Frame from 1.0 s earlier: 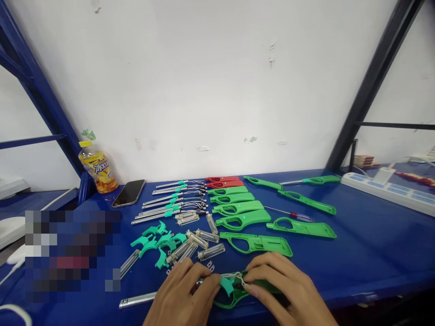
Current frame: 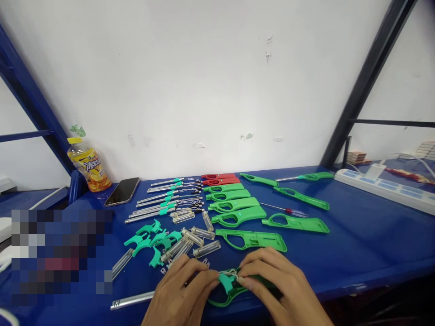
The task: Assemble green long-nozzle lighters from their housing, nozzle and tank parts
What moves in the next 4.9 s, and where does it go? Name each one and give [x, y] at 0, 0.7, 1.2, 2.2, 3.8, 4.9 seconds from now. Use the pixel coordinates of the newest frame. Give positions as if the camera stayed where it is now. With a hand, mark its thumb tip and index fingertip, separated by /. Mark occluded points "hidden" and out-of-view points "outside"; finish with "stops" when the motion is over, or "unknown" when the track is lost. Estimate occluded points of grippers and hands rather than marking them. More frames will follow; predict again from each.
left hand: [208, 276]/[221, 278] [207, 277]/[222, 277] [208, 275]/[222, 276] [199, 280]/[221, 274] [214, 291]/[225, 280] unknown
right hand: [240, 275]/[238, 285] [241, 275]/[239, 284] [240, 275]/[240, 283] [239, 281]/[239, 285] [241, 284]/[235, 291] [241, 279]/[243, 292]

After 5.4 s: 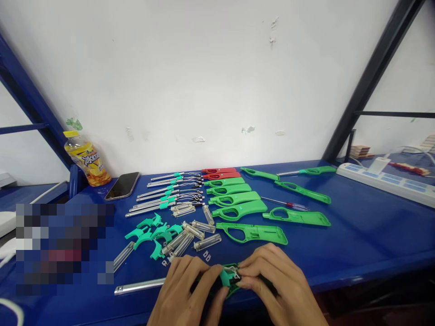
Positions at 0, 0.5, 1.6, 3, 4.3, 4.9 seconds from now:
left hand: [216, 279]/[224, 267] [215, 282]/[225, 270] [214, 279]/[226, 268] [215, 281]/[224, 269] [210, 282]/[222, 273] [185, 277]/[196, 273]

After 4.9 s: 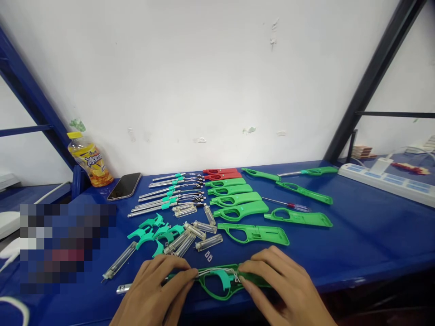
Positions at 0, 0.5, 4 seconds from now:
green lighter housing half with metal nozzle: [230, 282] [230, 282] [235, 273]
left hand: [186, 276]/[198, 273] [192, 278]/[201, 277] [193, 282]/[211, 255]
right hand: [245, 276]/[240, 276] [245, 276]/[238, 276] [243, 249]/[240, 254]

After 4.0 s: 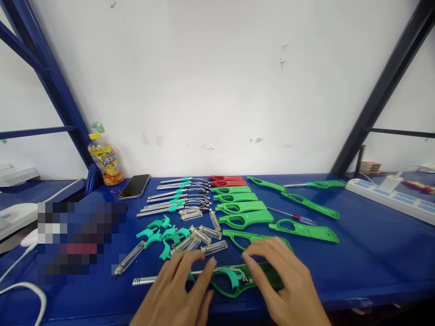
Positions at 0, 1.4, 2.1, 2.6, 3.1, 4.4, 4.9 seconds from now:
clear fuel tank: [214, 247] [234, 220] [231, 220] [228, 225] [224, 226] [202, 224] [200, 224]
small metal valve lever: hidden hidden hidden [205, 225] [209, 228] [190, 225] [189, 225]
left hand: [199, 285]/[217, 260] [203, 250]/[211, 264] [203, 251]/[209, 259] [204, 223]/[208, 226] [211, 226]/[209, 236] [202, 216]/[184, 222] [201, 220]/[176, 227]
right hand: [249, 256]/[245, 261] [240, 220]/[243, 225] [234, 223]/[226, 215] [227, 230]/[226, 229] [223, 230]/[221, 231] [225, 230]/[203, 224] [209, 227]/[202, 224]

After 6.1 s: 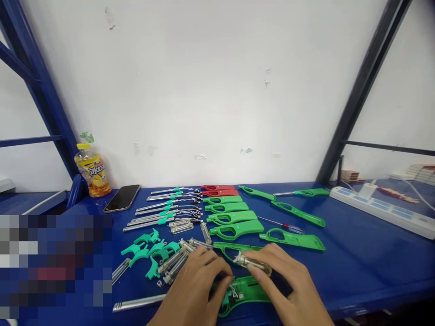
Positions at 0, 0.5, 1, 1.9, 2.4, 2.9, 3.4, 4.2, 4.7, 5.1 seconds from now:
clear fuel tank: [253, 264] [245, 270] [244, 271] [242, 272] [241, 273] [242, 271] [248, 271] [243, 275] [240, 280] [240, 280]
left hand: [224, 274]/[232, 284] [225, 270]/[237, 274] [227, 272]/[238, 278] [222, 269]/[227, 282] [220, 267]/[230, 283] [221, 269]/[227, 281] [212, 267]/[224, 263] [218, 295]/[228, 293] [210, 297]/[226, 288] [211, 296]/[223, 293]
right hand: [249, 267]/[241, 261] [249, 266]/[237, 267] [250, 268]/[236, 267] [248, 271]/[234, 266] [248, 272]/[232, 264] [249, 272]/[234, 263] [247, 269]/[241, 269] [247, 267]/[240, 276] [245, 272]/[235, 282] [246, 272]/[235, 279]

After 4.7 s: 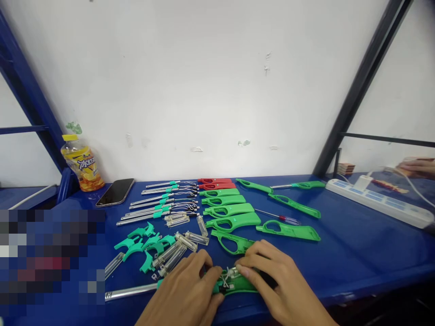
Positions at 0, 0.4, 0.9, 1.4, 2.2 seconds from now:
right hand: [241, 264]/[231, 274] [242, 264]/[230, 271] [242, 265]/[234, 277] [242, 266]/[235, 280] [241, 270]/[228, 255]

